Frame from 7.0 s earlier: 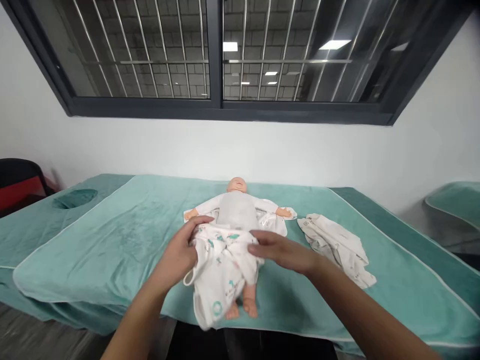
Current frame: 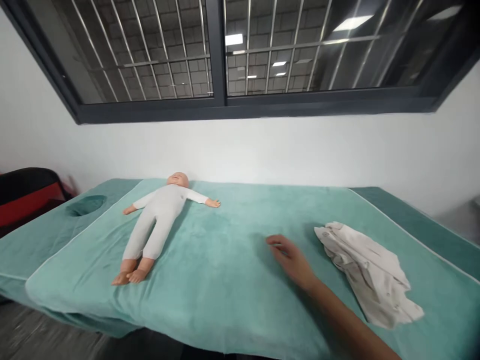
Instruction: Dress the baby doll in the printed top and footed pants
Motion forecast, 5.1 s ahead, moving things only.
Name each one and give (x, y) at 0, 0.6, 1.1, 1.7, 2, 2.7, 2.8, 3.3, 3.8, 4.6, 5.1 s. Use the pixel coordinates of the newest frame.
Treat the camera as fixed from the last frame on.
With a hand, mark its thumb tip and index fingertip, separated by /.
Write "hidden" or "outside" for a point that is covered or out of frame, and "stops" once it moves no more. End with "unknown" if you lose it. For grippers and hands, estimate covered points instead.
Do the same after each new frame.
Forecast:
white printed baby top: hidden hidden (400, 273) (400, 273) (401, 265) (323, 249) (280, 263) (186, 263) hidden (215, 277) hidden
white printed footed pants: (369, 270) (385, 253) (300, 244) (253, 247) (278, 255) (404, 314) stops
right hand: (272, 242)/(267, 240) (418, 210)/(426, 222) (298, 216)/(292, 204) (271, 251)/(269, 235) (372, 248)/(385, 240) (322, 226)/(320, 208) (284, 240)/(275, 225) (242, 241)/(244, 218) (281, 204)/(272, 199) (322, 215)/(316, 197) (248, 248)/(244, 231)

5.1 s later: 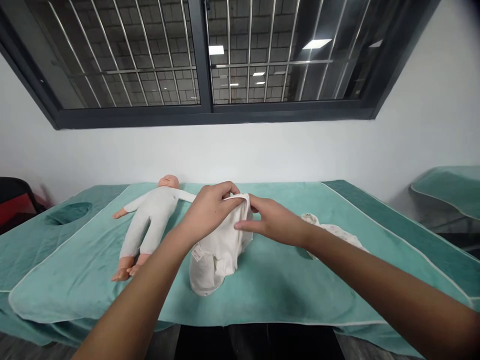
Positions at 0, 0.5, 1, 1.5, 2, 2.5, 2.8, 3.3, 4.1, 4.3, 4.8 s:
white printed baby top: (221, 245) (222, 226) (251, 215) (233, 241) (232, 246) (242, 241) (238, 237) (240, 223) (243, 226) (253, 245) (244, 219)
left hand: (240, 198)/(238, 204) (200, 186)/(207, 191) (219, 228)/(212, 214) (223, 234)/(232, 225) (226, 247)/(237, 235) (220, 212)/(227, 210) (229, 203)/(233, 205) (184, 200)/(199, 191) (182, 213)/(194, 202) unknown
right hand: (241, 221)/(237, 212) (265, 197)/(261, 193) (253, 162)/(243, 161) (240, 219)/(241, 221) (240, 257)/(246, 251) (257, 222)/(261, 217) (243, 209)/(246, 211) (274, 207)/(271, 210) (317, 210)/(299, 202) (313, 219)/(297, 213) (275, 211)/(280, 219)

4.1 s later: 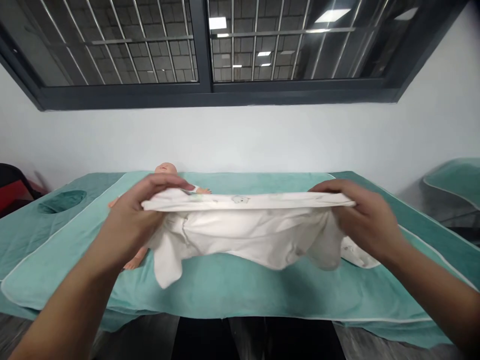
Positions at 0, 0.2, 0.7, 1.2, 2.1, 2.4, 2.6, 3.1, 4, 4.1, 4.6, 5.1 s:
white printed baby top: (247, 228) (257, 242) (249, 226) (238, 206) (240, 207) (244, 207) (245, 209) (247, 212) (244, 204) (243, 205) (245, 212) (231, 213)
right hand: (334, 205)/(312, 195) (327, 214)/(308, 207) (281, 203)/(285, 212) (260, 192)/(264, 193) (287, 196)/(285, 195) (277, 207)/(280, 209) (277, 209)/(280, 209) (283, 204)/(282, 205) (216, 240)/(211, 237) (224, 228)/(220, 224) (229, 228)/(229, 214) (270, 237)/(270, 230)

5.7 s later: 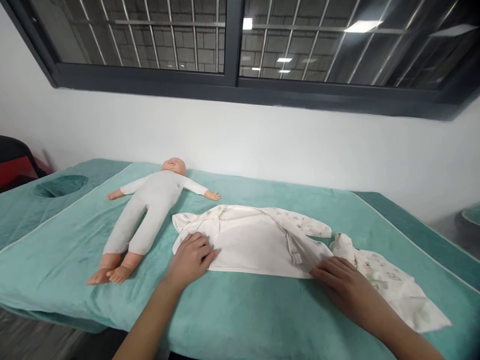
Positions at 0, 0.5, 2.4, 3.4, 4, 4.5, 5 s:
baby doll: (157, 194) (157, 194) (211, 195) (257, 244) (263, 239) stops
white printed baby top: (251, 240) (249, 240) (259, 227) (226, 240) (224, 232) (226, 231) (231, 231)
left hand: (216, 251)/(209, 259) (209, 243)/(202, 256) (196, 196)/(198, 190) (213, 211)/(214, 216) (199, 203)/(199, 204) (213, 208)/(211, 216) (228, 203)/(230, 206)
right hand: (322, 280)/(310, 278) (263, 222)/(264, 216) (225, 159)/(217, 168) (223, 227)/(224, 221) (229, 210)/(233, 210) (232, 210)/(236, 209) (242, 201)/(240, 205)

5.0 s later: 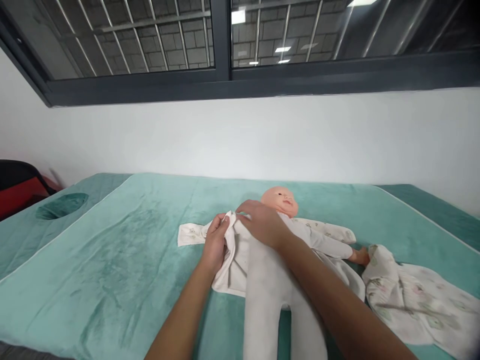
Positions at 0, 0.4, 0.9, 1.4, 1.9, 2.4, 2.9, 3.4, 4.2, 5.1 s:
baby doll: (275, 264) (277, 255) (274, 248) (259, 246) (249, 250) (247, 247) (255, 254) (255, 254) (258, 242) (257, 243)
white printed baby top: (234, 255) (237, 260) (251, 268) (317, 279) (299, 266) (312, 265) (285, 252) (270, 250) (258, 234) (257, 233)
white printed footed pants: (416, 300) (416, 300) (416, 300) (416, 300) (416, 300) (416, 300) (416, 300) (416, 300) (416, 300) (428, 298)
left hand: (229, 218)/(233, 219) (233, 218)/(234, 216) (264, 220)/(266, 217) (304, 229)/(316, 209) (279, 213)/(283, 212) (295, 228)/(295, 217) (261, 209)/(262, 210) (238, 218)/(239, 226) (234, 227)/(231, 213) (224, 230)/(226, 233)
right hand: (246, 213)/(245, 217) (304, 239)/(310, 257) (294, 236)/(287, 227) (290, 251)/(277, 234) (310, 225)/(313, 233) (337, 234)/(315, 218) (335, 278)/(297, 250) (298, 239)/(289, 241) (288, 236)/(280, 228) (394, 301)/(397, 299)

